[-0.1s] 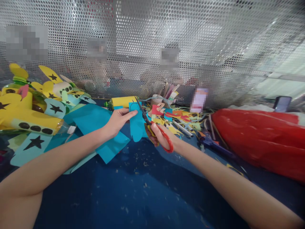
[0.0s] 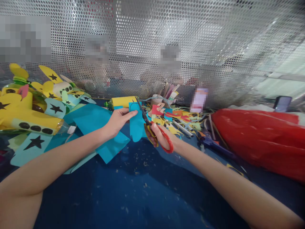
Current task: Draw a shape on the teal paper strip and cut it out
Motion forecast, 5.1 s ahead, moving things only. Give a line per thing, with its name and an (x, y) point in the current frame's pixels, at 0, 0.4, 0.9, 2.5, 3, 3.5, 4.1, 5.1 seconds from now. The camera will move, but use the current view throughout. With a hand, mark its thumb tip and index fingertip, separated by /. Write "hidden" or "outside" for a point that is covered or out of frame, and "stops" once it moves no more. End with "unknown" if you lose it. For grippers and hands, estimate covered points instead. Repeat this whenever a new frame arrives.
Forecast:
teal paper strip with drawn shape: (136, 122) (140, 123) (141, 124) (137, 124) (131, 121) (128, 118) (123, 113) (128, 102)
left hand: (139, 112)/(138, 115) (140, 113)/(140, 116) (140, 113)/(140, 118) (139, 111)/(141, 116) (136, 109)/(136, 114) (135, 108)/(132, 115) (126, 102)/(130, 104) (131, 100)/(142, 106)

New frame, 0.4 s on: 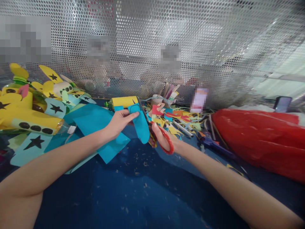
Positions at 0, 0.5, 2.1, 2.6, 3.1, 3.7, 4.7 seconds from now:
teal paper strip with drawn shape: (140, 123) (141, 124) (137, 124) (131, 121) (128, 118) (123, 113) (128, 102)
left hand: (140, 113)/(140, 116) (140, 113)/(140, 118) (139, 111)/(141, 116) (136, 109)/(136, 114) (135, 108)/(132, 115) (126, 102)/(130, 104) (131, 100)/(142, 106)

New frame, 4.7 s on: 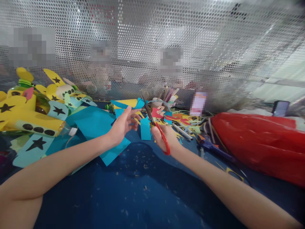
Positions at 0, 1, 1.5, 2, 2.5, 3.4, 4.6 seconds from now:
teal paper strip with drawn shape: (129, 106) (125, 110) (122, 108) (125, 110) stops
left hand: (132, 104)/(142, 109) (136, 108)/(136, 112) (133, 110)/(131, 104) (137, 112)/(136, 109) (139, 114)/(138, 114) stops
right hand: (149, 125)/(157, 136) (145, 129)/(155, 139) (149, 124)/(147, 143) (148, 125)/(147, 143) (148, 124)/(147, 142) (150, 123)/(150, 140) (150, 122)/(155, 137)

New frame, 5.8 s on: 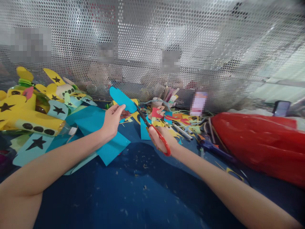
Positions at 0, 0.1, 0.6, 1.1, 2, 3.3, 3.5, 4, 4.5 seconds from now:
teal paper strip with drawn shape: (123, 100) (123, 100) (121, 99) (125, 100) (126, 100) (128, 104) stops
left hand: (127, 105)/(126, 110) (127, 104)/(126, 110) (128, 104)/(127, 106) (132, 106)/(131, 108) (133, 106)/(131, 111) (135, 108)/(134, 111) (135, 108)/(134, 111) (131, 103)/(131, 109) (130, 103)/(130, 111)
right hand: (147, 125)/(157, 140) (146, 126)/(156, 140) (143, 129)/(154, 144) (145, 128)/(151, 145) (146, 128)/(150, 143) (147, 128)/(154, 140) stops

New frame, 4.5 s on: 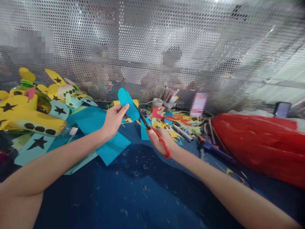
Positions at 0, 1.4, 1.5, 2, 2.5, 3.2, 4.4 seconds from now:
red and yellow handled scissors: (150, 129) (150, 130) (150, 130) (150, 130) (151, 130) (153, 130) (164, 117)
teal paper strip with drawn shape: (129, 104) (134, 111) (135, 111) (134, 111) (136, 114) (140, 117) (138, 120)
left hand: (130, 104)/(131, 111) (137, 110)/(135, 118) (137, 110)/(136, 115) (133, 106)/(134, 111) (135, 109)/(135, 116) (137, 112)/(137, 119) (136, 121)/(133, 118)
right hand: (146, 128)/(155, 142) (149, 126)/(157, 141) (148, 126)/(156, 140) (147, 126)/(156, 140) (147, 128)/(148, 146) (148, 126)/(155, 142) (149, 121)/(154, 123)

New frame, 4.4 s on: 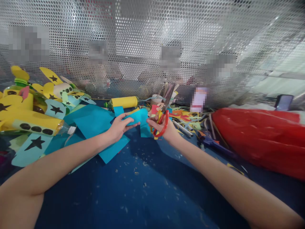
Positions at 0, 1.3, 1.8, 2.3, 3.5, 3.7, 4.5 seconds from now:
red and yellow handled scissors: (163, 113) hidden hidden (148, 126) stops
teal paper strip with drawn shape: (137, 117) (130, 105) (131, 106) (131, 106) (130, 107) (130, 106) (131, 111)
left hand: (135, 118)/(131, 115) (136, 109)/(136, 111) (137, 111)/(136, 113) (137, 111)/(136, 113) (132, 105)/(133, 113) stops

